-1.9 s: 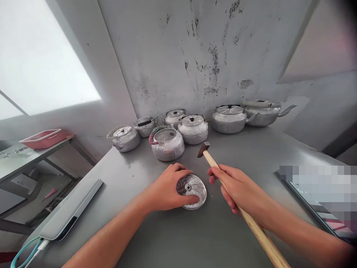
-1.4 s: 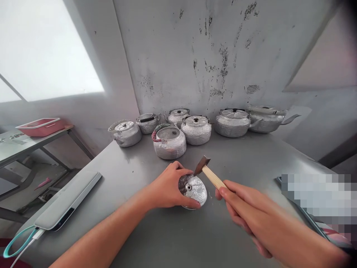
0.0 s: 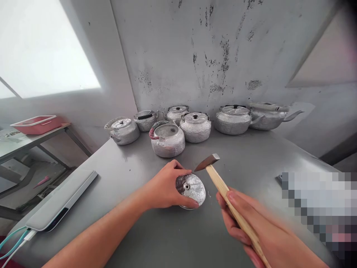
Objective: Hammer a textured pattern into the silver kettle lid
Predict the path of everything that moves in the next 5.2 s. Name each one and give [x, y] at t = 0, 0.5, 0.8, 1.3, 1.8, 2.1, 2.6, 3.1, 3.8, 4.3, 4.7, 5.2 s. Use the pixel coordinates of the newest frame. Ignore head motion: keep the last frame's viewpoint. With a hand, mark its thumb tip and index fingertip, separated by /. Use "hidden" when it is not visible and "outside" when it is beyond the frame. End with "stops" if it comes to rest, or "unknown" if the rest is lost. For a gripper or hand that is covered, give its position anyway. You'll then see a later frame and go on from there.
wooden-handled hammer: [233, 205] [228, 208] [225, 210] [223, 210] [227, 209] [223, 209] [223, 207] [223, 205] [221, 207] [220, 207] [230, 206] [223, 206]
left hand: [201, 210]/[196, 173] [202, 211]/[196, 172] [202, 211]/[196, 172] [202, 211]/[196, 172] [202, 211]/[195, 175] [200, 210]/[194, 179] [199, 212]/[194, 181] [199, 213]/[193, 180] [200, 213]/[193, 180] [200, 213]/[194, 180] [199, 213]/[193, 180] [199, 212]/[195, 173]
right hand: [219, 192]/[218, 217] [220, 197]/[226, 227] [220, 198]/[224, 227] [216, 199]/[227, 229] [220, 198]/[226, 228] [219, 199]/[222, 227] [219, 200]/[234, 228] [217, 198]/[236, 230] [215, 198]/[230, 227] [218, 199]/[231, 228] [223, 196]/[233, 227] [223, 200]/[226, 223]

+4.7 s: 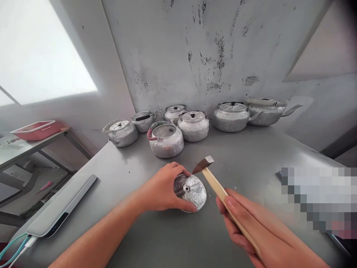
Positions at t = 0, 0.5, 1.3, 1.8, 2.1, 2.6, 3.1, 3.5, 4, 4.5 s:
wooden-handled hammer: [229, 205] [223, 205] [224, 204] [223, 206] [238, 197] [233, 202] [226, 201] [223, 203] stops
left hand: [199, 213]/[192, 179] [198, 212]/[194, 173] [199, 211]/[192, 179] [198, 212]/[192, 179] [198, 212]/[191, 179] [196, 222]/[194, 177] [193, 221]/[193, 177] [191, 220]/[192, 179] [192, 220]/[192, 179] [196, 223]/[192, 179]
right hand: [222, 195]/[232, 226] [222, 198]/[226, 222] [217, 197]/[231, 224] [217, 200]/[225, 227] [229, 184]/[223, 211] [225, 186]/[220, 209] [217, 197]/[234, 225] [215, 198]/[233, 224] [214, 196]/[230, 224] [216, 199]/[227, 228]

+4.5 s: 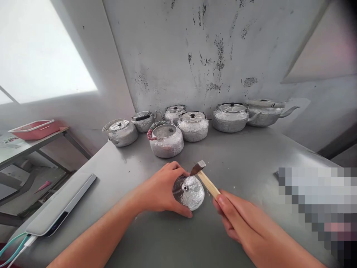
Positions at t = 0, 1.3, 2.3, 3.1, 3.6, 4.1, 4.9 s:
round silver kettle lid: [189, 192] [184, 183] [185, 185] [184, 186] [184, 187] [184, 187] [186, 181]
wooden-handled hammer: [223, 203] [228, 197] [219, 199] [220, 199] [218, 200] [219, 201] [234, 197]
left hand: [196, 221]/[192, 179] [181, 171]/[180, 167] [195, 203]/[189, 172] [195, 210]/[182, 170] [194, 210]/[181, 169] [194, 210]/[181, 167] [194, 204]/[184, 164]
right hand: [216, 198]/[226, 226] [222, 186]/[221, 209] [215, 191]/[225, 216] [211, 192]/[228, 218] [211, 193]/[225, 218] [213, 195]/[226, 219] [218, 184]/[210, 187]

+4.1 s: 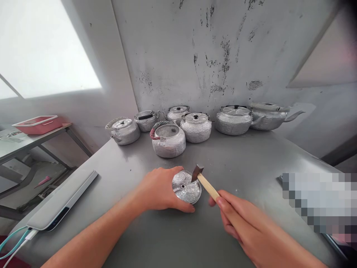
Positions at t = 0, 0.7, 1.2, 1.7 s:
round silver kettle lid: [186, 188] [188, 181] [189, 178] [191, 176]
wooden-handled hammer: [222, 203] [237, 200] [232, 202] [228, 204]
left hand: [195, 211]/[182, 168] [196, 204]/[186, 164] [193, 198]/[189, 165] [199, 196]/[193, 166]
right hand: [216, 196]/[229, 222] [221, 185]/[213, 189] unknown

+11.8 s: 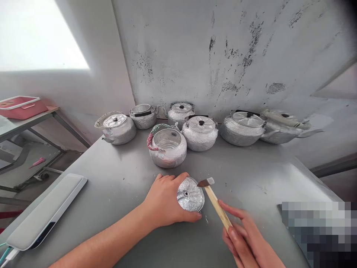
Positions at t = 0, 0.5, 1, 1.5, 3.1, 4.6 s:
round silver kettle lid: [190, 196] [190, 196] [190, 193] [188, 197] [196, 204] [195, 202]
wooden-handled hammer: hidden hidden hidden [249, 219] [306, 220] [241, 186]
left hand: [200, 219]/[190, 177] [200, 220]/[190, 179] [201, 211]/[188, 177] [185, 172]/[179, 198] [199, 227]/[189, 195] [196, 219]/[190, 187]

